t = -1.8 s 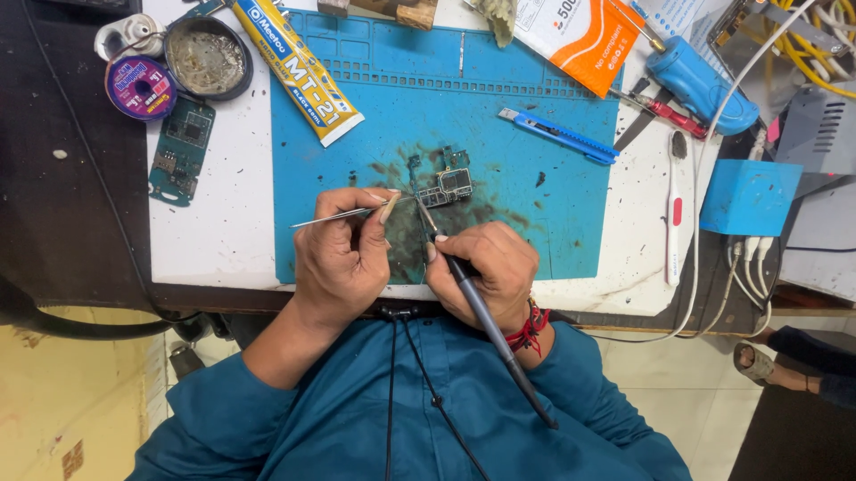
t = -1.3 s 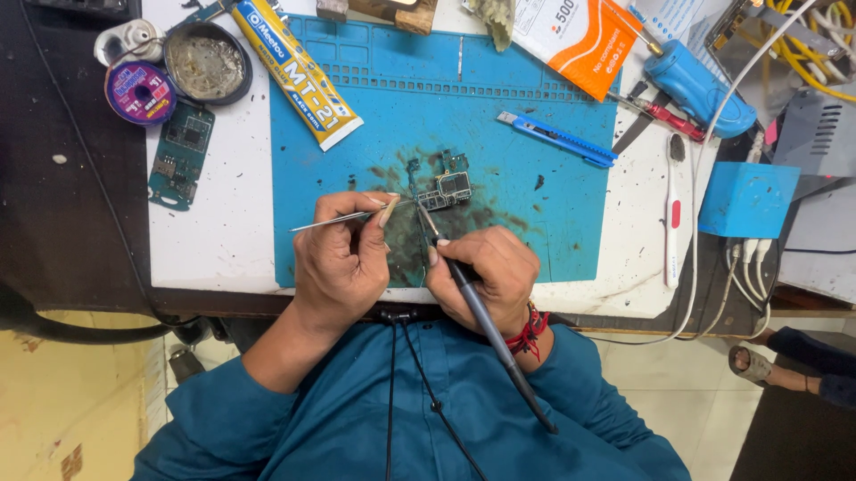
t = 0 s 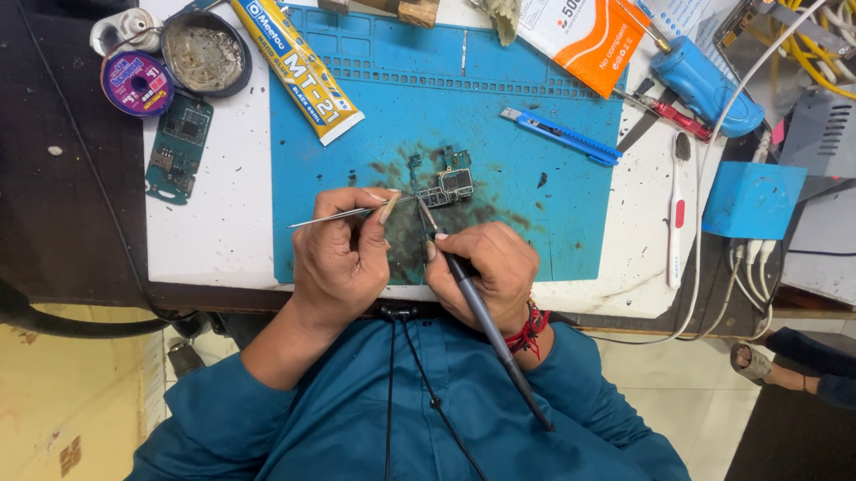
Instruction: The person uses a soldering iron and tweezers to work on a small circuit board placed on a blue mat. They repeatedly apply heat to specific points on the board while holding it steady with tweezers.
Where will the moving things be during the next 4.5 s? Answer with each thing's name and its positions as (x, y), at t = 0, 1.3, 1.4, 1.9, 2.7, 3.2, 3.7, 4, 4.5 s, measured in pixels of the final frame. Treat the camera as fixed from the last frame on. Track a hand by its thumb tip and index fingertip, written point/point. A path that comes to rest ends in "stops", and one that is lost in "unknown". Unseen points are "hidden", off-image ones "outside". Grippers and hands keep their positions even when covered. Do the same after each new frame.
metal tweezers: (350, 212) (350, 213) (349, 212) (350, 211) (334, 203) (342, 204) stops

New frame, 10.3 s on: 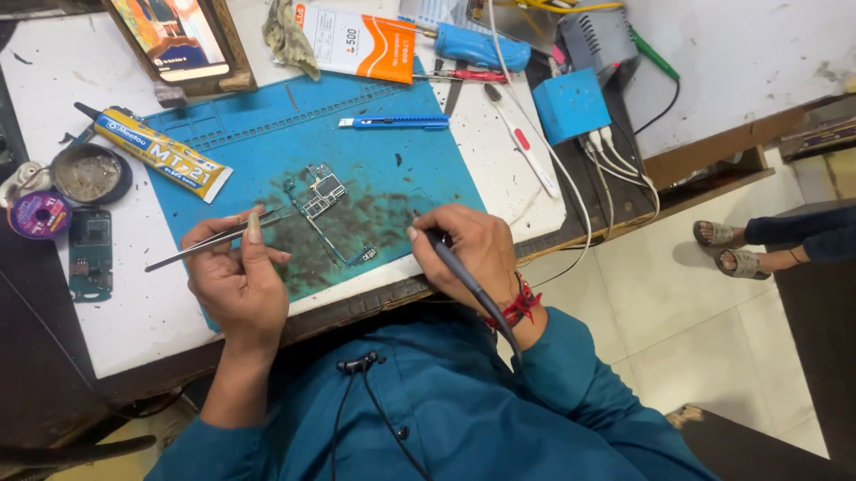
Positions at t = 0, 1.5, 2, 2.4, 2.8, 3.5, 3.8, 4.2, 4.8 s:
grey soldering iron: (459, 271) (322, 200) (315, 207) (378, 211) (389, 237) (375, 247) stops
metal tweezers: (217, 240) (194, 243) (184, 240) (223, 234) (233, 233) stops
small circuit board with long thin arm: (321, 195) (297, 187) (282, 180) (289, 185) stops
left hand: (253, 228)/(231, 217) (229, 228)/(204, 222) (220, 225)/(196, 220) (259, 223)/(241, 215) (265, 220)/(251, 218) stops
right hand: (412, 230)/(421, 225) (283, 214)/(294, 142) (285, 216)/(281, 159) (348, 201)/(338, 172) (349, 228)/(354, 218) (338, 240)/(343, 230) stops

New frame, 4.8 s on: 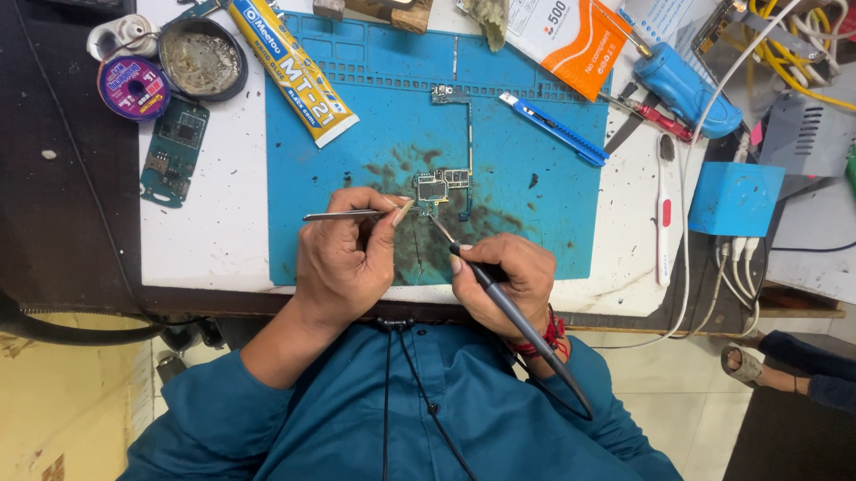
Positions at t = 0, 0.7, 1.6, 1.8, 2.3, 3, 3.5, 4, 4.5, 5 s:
grey soldering iron: (494, 291) (488, 292) (488, 293) (493, 298) (484, 241) (488, 303) (481, 303) stops
right hand: (455, 259)/(467, 252) (451, 261)/(464, 255) (449, 263)/(460, 256) (458, 263)/(470, 255) (453, 208)/(469, 173) (456, 271)/(472, 261) (446, 270)/(462, 259) stops

